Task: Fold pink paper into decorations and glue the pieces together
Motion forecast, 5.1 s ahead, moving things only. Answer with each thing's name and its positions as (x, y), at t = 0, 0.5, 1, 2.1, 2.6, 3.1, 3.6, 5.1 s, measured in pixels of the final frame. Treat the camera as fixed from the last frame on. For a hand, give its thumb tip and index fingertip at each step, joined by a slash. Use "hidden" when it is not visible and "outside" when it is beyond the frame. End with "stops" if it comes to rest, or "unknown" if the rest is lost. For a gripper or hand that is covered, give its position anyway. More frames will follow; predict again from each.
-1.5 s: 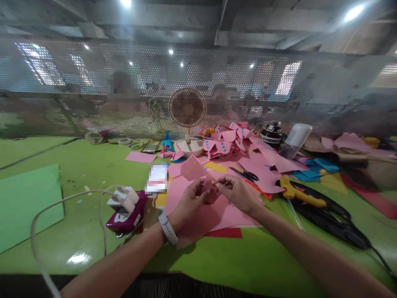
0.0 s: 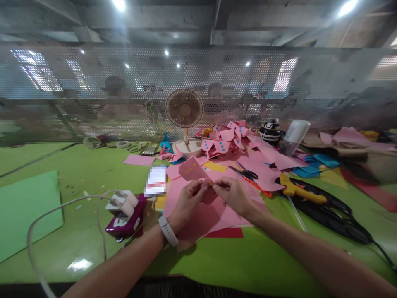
right hand: (214, 186)/(212, 190) (219, 182)/(218, 181) (214, 189)/(211, 189) (209, 195)/(208, 196) (210, 193)/(210, 195) (217, 183)/(214, 183) (218, 181)/(216, 181) (219, 176)/(215, 179)

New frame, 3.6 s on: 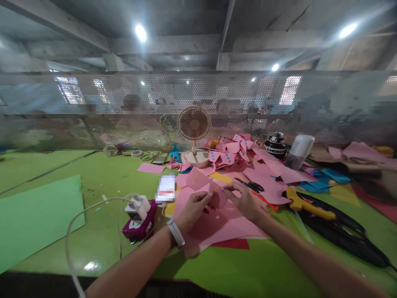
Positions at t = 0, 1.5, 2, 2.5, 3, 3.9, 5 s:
orange utility knife: (267, 203) (267, 203) (267, 203) (267, 203) (267, 203) (255, 190) (262, 195)
left hand: (214, 193)/(216, 203) (212, 192)/(210, 203) (207, 187)/(205, 198) (208, 187)/(206, 197) stops
right hand: (226, 190)/(223, 190) (226, 185)/(222, 188) (252, 160)/(249, 160) (287, 154)/(284, 154) (307, 153)/(305, 152) (262, 194)/(258, 194) (275, 194)/(270, 191)

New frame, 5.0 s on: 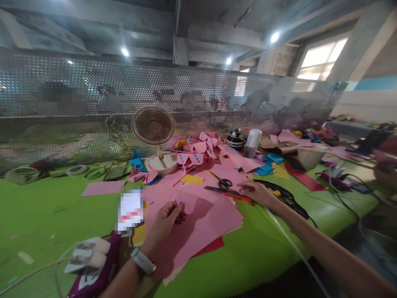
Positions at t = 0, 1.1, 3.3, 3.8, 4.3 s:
pink paper strip with yellow dots: (173, 199) (170, 202) (164, 197) stops
yellow hot glue gun: (268, 191) (263, 191) (181, 208) stops
left hand: (184, 204)/(183, 213) (182, 206)/(181, 214) (176, 203)/(178, 205) stops
right hand: (241, 191)/(236, 187) (277, 194)/(271, 184) (205, 217)/(197, 215) stops

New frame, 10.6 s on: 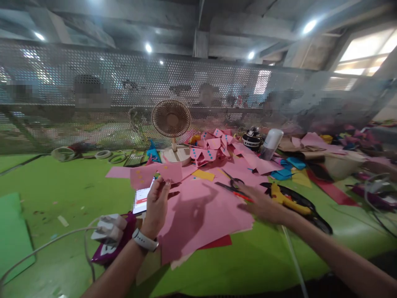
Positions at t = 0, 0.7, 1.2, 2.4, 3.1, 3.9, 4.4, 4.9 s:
pink paper strip with yellow dots: (156, 175) (173, 179) (184, 189) (193, 195) (185, 192) (193, 207) stops
large pink paper sheet: (202, 215) (203, 232) (205, 237) stops
yellow paper rectangle: (204, 175) (204, 175) (203, 170) (217, 214) (215, 225) stops
small yellow paper scrap: hidden hidden hidden hidden hidden (208, 179) (195, 186) (201, 200)
left hand: (171, 182)/(172, 180) (185, 189)/(183, 190) (198, 201)/(196, 204) (197, 194)/(192, 196) (197, 201)/(193, 210) (206, 202)/(203, 197) (198, 194)/(198, 200) (200, 204)/(198, 211)
right hand: (243, 203)/(238, 184) (218, 209)/(213, 196) (210, 172)/(208, 173) (232, 202)/(229, 201) (217, 168)/(219, 166) (209, 176)/(208, 179) (237, 183)/(239, 180) (241, 185)/(245, 184)

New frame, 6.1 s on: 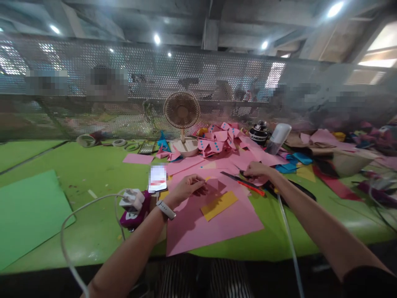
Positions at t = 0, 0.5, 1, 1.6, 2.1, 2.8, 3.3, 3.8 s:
black-handled scissors: (243, 172) (239, 203) (236, 208) (237, 208) (237, 210) (238, 214) (234, 217) (235, 216)
small yellow paper scrap: (207, 179) (215, 181) (218, 188) (220, 190) (220, 191) (221, 197) (217, 200) (219, 194)
left hand: (206, 182)/(206, 185) (213, 185)/(217, 186) (218, 191)/(221, 191) (219, 193)/(222, 192) (220, 194)/(223, 192) (218, 188)/(224, 199) (221, 194)/(218, 201) (219, 191)/(218, 195)
right hand: (244, 176)/(249, 179) (238, 212)/(241, 214) (233, 217)/(236, 217) (234, 218)/(236, 219) (234, 222)/(238, 221) (234, 225)/(244, 226) (230, 230)/(241, 227) (232, 228)/(243, 225)

